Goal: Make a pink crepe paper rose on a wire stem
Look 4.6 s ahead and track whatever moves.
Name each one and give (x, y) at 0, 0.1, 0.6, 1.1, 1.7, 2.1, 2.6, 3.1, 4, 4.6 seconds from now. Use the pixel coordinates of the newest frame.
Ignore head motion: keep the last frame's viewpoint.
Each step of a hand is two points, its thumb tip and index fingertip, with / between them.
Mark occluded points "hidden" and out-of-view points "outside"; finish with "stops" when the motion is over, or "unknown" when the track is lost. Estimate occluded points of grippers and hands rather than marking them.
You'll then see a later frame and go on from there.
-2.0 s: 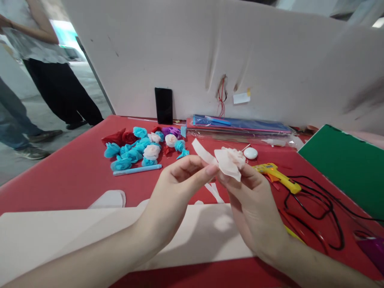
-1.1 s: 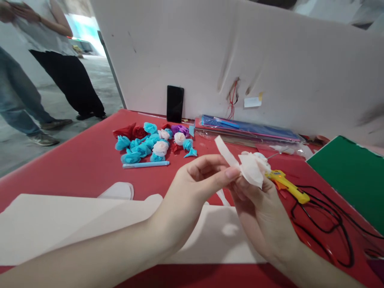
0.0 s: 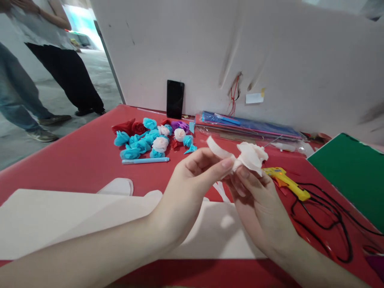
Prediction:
pink crepe paper rose on wire stem: (251, 159) (251, 159) (249, 158) (250, 156) (247, 152) (246, 150) (243, 151) (235, 150) (245, 158) (249, 163)
left hand: (233, 159)/(229, 166) (231, 159)/(219, 163) (232, 160)/(232, 158) (235, 161)/(241, 157) (235, 167)/(245, 165) (239, 164)/(242, 172) (246, 167)/(256, 191) (242, 164)/(241, 179) (247, 167)/(261, 171) (245, 176)/(253, 182)
right hand: (235, 169)/(245, 179) (235, 169)/(247, 182) (234, 166)/(244, 175) (235, 166)/(244, 169) (238, 163)/(246, 177) (240, 160)/(242, 182) (243, 165)/(240, 185) (226, 189)/(232, 179) (242, 175)/(240, 190) (241, 179)/(240, 189)

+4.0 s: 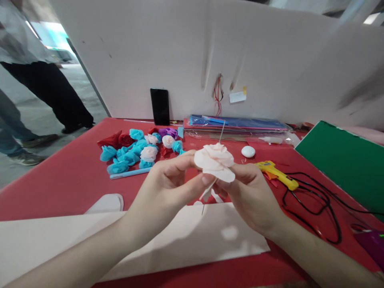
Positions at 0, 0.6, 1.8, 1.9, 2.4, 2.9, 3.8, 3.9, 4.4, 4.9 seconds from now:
pink crepe paper rose on wire stem: (215, 162) (220, 165) (223, 159) (222, 158) (217, 154) (220, 161) (219, 163) (220, 164) (218, 162) (221, 164)
left hand: (217, 170)/(230, 173) (217, 179)/(223, 184) (218, 181)/(223, 196) (217, 170)/(221, 194) (212, 162)/(218, 182) (212, 167)/(221, 185) (192, 165)/(211, 166) (193, 165)/(211, 167) (192, 164)/(202, 173) (188, 169)/(196, 180)
right hand: (214, 178)/(213, 193) (214, 182)/(213, 192) (215, 171)/(213, 181) (214, 170)/(214, 180) (213, 166)/(210, 179) (211, 166)/(211, 171) (238, 159)/(237, 175) (238, 157)/(236, 173) (240, 159)/(237, 174) (239, 167)/(238, 166)

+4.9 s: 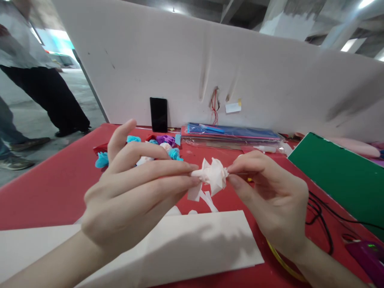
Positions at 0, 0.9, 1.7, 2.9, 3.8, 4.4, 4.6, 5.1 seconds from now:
pink crepe paper rose on wire stem: (214, 175) (216, 181) (219, 197) (219, 181) (224, 178) (228, 181) (224, 176) (223, 176)
right hand: (230, 178)/(229, 177) (214, 187)/(213, 166) (212, 196)/(211, 197) (209, 196)/(215, 152) (203, 188)/(205, 182) (206, 193)/(209, 186) (206, 188)/(208, 176) (206, 189)/(211, 176)

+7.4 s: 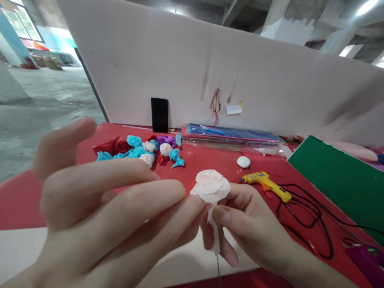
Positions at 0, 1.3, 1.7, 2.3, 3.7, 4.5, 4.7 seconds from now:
pink crepe paper rose on wire stem: (211, 189) (209, 184) (211, 180) (207, 187) (217, 196) (202, 171) (205, 173)
right hand: (210, 209)/(202, 224) (206, 204)/(211, 227) (211, 192)/(212, 215) (208, 202)/(213, 227) (216, 211)/(208, 235) (199, 205)/(196, 206) (200, 200)/(197, 212)

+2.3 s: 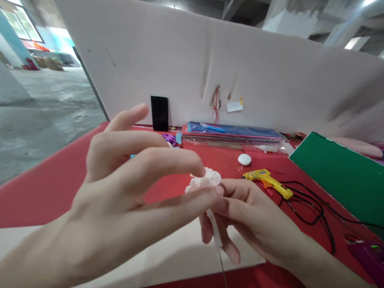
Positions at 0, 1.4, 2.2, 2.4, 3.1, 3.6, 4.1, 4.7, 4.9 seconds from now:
pink crepe paper rose on wire stem: (205, 184) (215, 193) (201, 169) (204, 171) (214, 165) (206, 164) (208, 167) (209, 171) (214, 175)
right hand: (206, 199)/(211, 224) (214, 208)/(207, 231) (198, 202)/(195, 203) (199, 197)/(196, 209) (209, 190)/(208, 208) (202, 183)/(197, 198) (205, 180)/(202, 203) (266, 181)/(267, 177) (269, 180)/(269, 176)

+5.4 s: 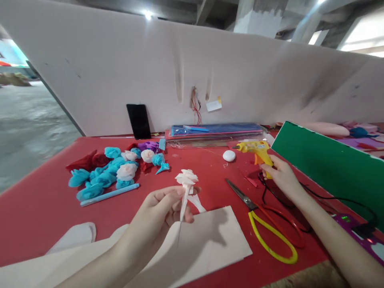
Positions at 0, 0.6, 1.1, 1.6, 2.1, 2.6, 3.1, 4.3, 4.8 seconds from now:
yellow hot glue gun: (259, 151) (249, 173) (251, 177) (248, 177) (247, 177) (249, 175) (250, 176) (251, 176) (256, 176)
left hand: (187, 186)/(189, 210) (185, 191)/(194, 201) (186, 193)/(194, 204) (187, 193)/(195, 200) (187, 192)/(195, 201) (186, 191)/(196, 200) (187, 192)/(197, 199) (187, 194)/(198, 203) (187, 195)/(199, 202)
right hand: (257, 162)/(258, 164) (237, 192)/(253, 190) (232, 192)/(253, 196) (230, 191)/(255, 199) (229, 191)/(253, 197) (230, 191)/(256, 200) (231, 191)/(258, 200) (232, 191)/(260, 201) (238, 194)/(264, 200)

